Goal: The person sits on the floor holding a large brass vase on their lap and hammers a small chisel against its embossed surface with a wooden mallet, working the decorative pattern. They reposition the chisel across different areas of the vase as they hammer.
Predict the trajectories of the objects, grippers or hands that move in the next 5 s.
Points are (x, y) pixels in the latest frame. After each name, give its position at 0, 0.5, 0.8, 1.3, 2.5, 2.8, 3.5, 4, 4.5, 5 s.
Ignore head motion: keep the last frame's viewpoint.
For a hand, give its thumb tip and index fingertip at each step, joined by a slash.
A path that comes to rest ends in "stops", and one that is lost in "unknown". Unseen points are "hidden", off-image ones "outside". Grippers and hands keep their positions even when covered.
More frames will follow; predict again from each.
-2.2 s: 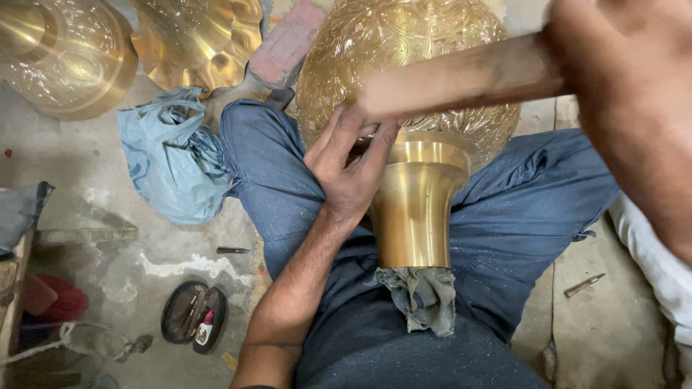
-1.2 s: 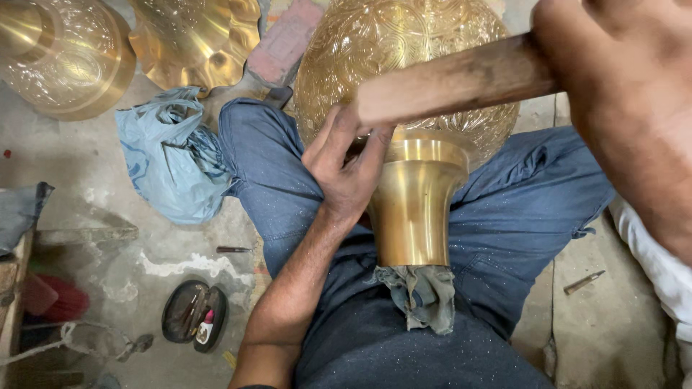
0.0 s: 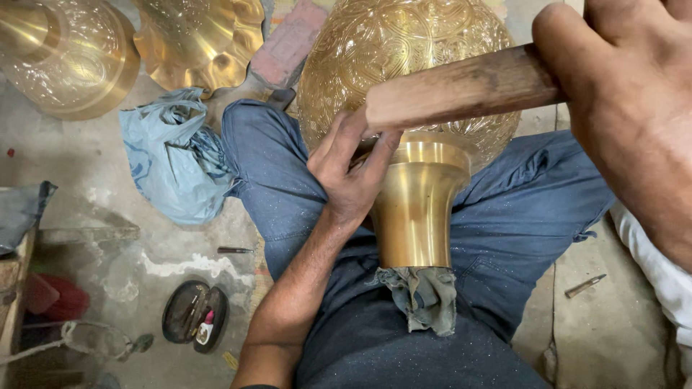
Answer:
wooden mallet stick: (470, 86) (464, 78) (470, 82) (470, 91) (465, 88) (468, 91) (464, 90) (476, 70) (464, 86) (457, 80)
right hand: (573, 66)/(560, 50) (528, 43)/(514, 13) (575, 74)/(566, 53) (572, 86)/(560, 56) (559, 91)/(557, 30) (574, 87)/(557, 47) (554, 47)/(523, 29) (565, 74)/(572, 67) (559, 60)/(554, 43) (557, 53)/(539, 26)

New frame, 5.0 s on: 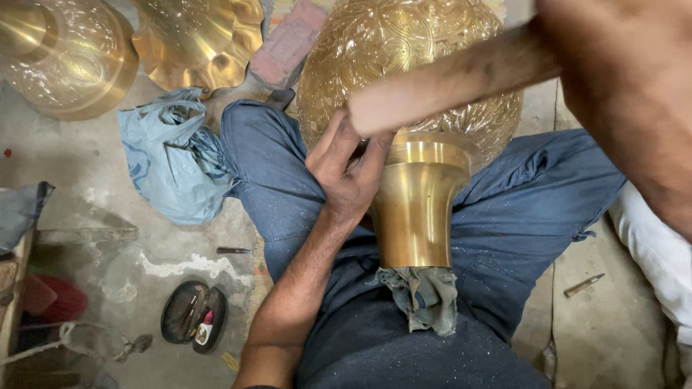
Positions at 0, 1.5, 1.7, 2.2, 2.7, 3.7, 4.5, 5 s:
wooden mallet stick: (460, 80) (556, 102) (563, 166) (534, 126) (648, 72) (589, 56) (500, 83) (538, 70)
small metal chisel: hidden (296, 123) (294, 140) (402, 91) (409, 99) (415, 94) (409, 97) (405, 99)
left hand: (391, 121)/(376, 104) (310, 126)/(283, 103) (301, 142)/(277, 118) (403, 110)/(406, 74) (407, 115)/(407, 82) (404, 115)/(407, 80) (406, 115)/(407, 80) (396, 109)/(399, 84)
right hand: (561, 53)/(543, 26) (570, 136)/(600, 118) (530, 189)/(565, 194) (536, 155)/(563, 119) (549, 109)/(579, 84) (552, 98)/(591, 63) (568, 106)/(580, 92) (539, 107)/(586, 71)

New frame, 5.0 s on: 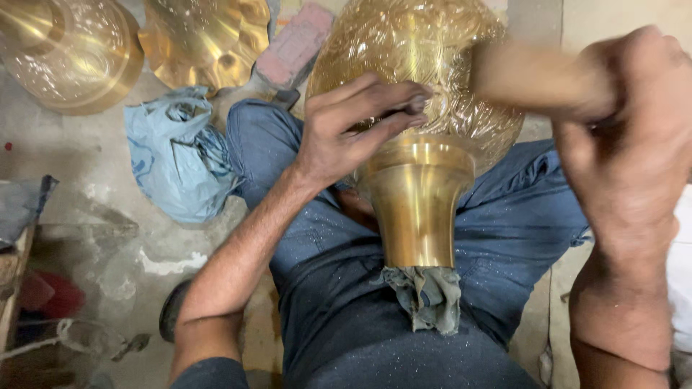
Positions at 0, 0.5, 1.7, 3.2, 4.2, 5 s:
wooden mallet stick: (546, 81) (435, 43) (499, 95) (490, 92) (484, 104) (494, 111)
small metal chisel: (416, 105) (349, 116) hidden hidden hidden hidden
left hand: (406, 114)/(411, 89) (359, 126)/(336, 98) (403, 125)/(405, 93) (403, 120)/(406, 89) (392, 121)/(390, 93) (409, 136)/(412, 110)
right hand: (546, 116)/(593, 83) (413, 124)/(488, 49) (560, 104)/(560, 79) (566, 117)/(569, 83) (547, 111)/(552, 94) (557, 137)/(558, 114)

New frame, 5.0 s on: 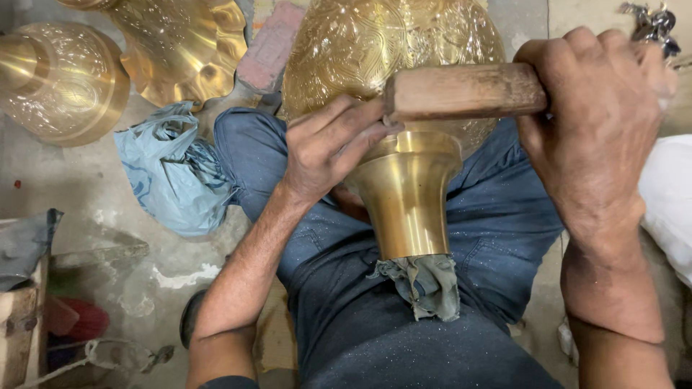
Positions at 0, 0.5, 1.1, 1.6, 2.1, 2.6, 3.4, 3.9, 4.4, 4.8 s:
wooden mallet stick: (470, 92) (473, 102) (507, 102) (521, 100) (561, 74) (576, 82) (589, 85) (582, 63) (629, 73) (481, 98)
left hand: (385, 131)/(381, 104) (389, 126)/(385, 104) (389, 123)/(388, 99) (394, 124)/(389, 97) (394, 122)/(389, 95) (396, 122)/(393, 93) (393, 119)/(393, 88) (391, 122)/(389, 94) (393, 115)/(390, 88) (392, 118)/(394, 89)
right hand: (540, 111)/(536, 87) (550, 97)/(545, 73) (547, 87)/(543, 61) (555, 86)/(549, 59) (563, 82)/(555, 55) (566, 82)/(558, 55) (562, 75)/(556, 48) (565, 92)/(549, 66) (569, 82)/(567, 60) (574, 81)/(570, 61)

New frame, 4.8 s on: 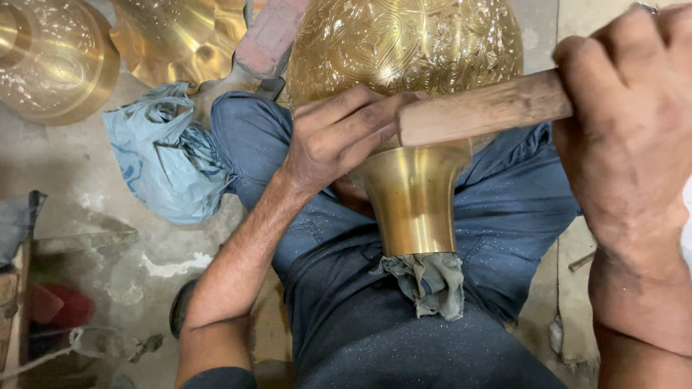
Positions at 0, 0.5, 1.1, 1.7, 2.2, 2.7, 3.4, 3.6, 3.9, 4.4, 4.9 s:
wooden mallet stick: (492, 108) (489, 99) (555, 122) (490, 113) (490, 114) (445, 60) (413, 80) (408, 57) (427, 83) (411, 81) (437, 70)
left hand: (402, 123)/(407, 95) (405, 120)/(406, 91) (402, 124)/(403, 97) (402, 122)/(406, 100) (395, 129)/(398, 108) (371, 120)/(349, 101) (376, 126)/(359, 122) (378, 124)/(357, 119) (370, 123)/(352, 107) (371, 127)/(356, 118) (370, 122)/(349, 109)
right hand: (585, 97)/(584, 79) (581, 98)/(576, 77) (575, 98)/(564, 71) (577, 104)/(576, 70) (568, 90)/(563, 65) (524, 35)/(509, 10) (497, 19)/outside (472, 24)/(466, 2) (522, 28)/outside (445, 34)/(435, 3) (516, 37)/(498, 17)

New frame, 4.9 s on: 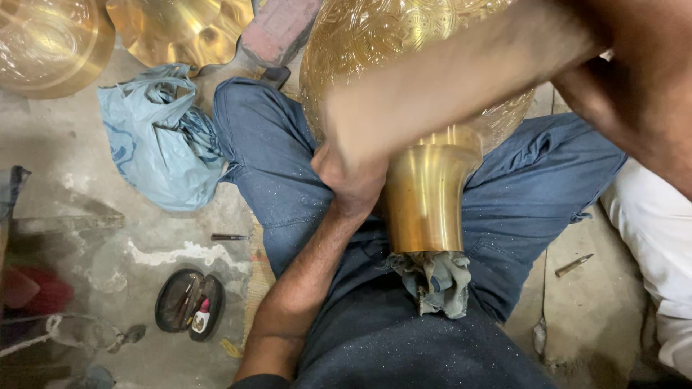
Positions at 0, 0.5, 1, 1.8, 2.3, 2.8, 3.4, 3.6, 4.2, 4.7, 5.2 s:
wooden mallet stick: (465, 81) (477, 108) (456, 93) (440, 100) (434, 120) (432, 97) (430, 115) (437, 99) (438, 92) (432, 101) (437, 93)
right hand: (548, 56)/(533, 35) (550, 43)/(536, 33) (548, 22)/(534, 26) (560, 59)/(541, 43) (546, 75)/(530, 35) (510, 48)/(499, 16) (538, 55)/(525, 36) (543, 62)/(542, 47) (533, 53)/(535, 34) (525, 38)/(522, 28) (529, 36)/(522, 20)

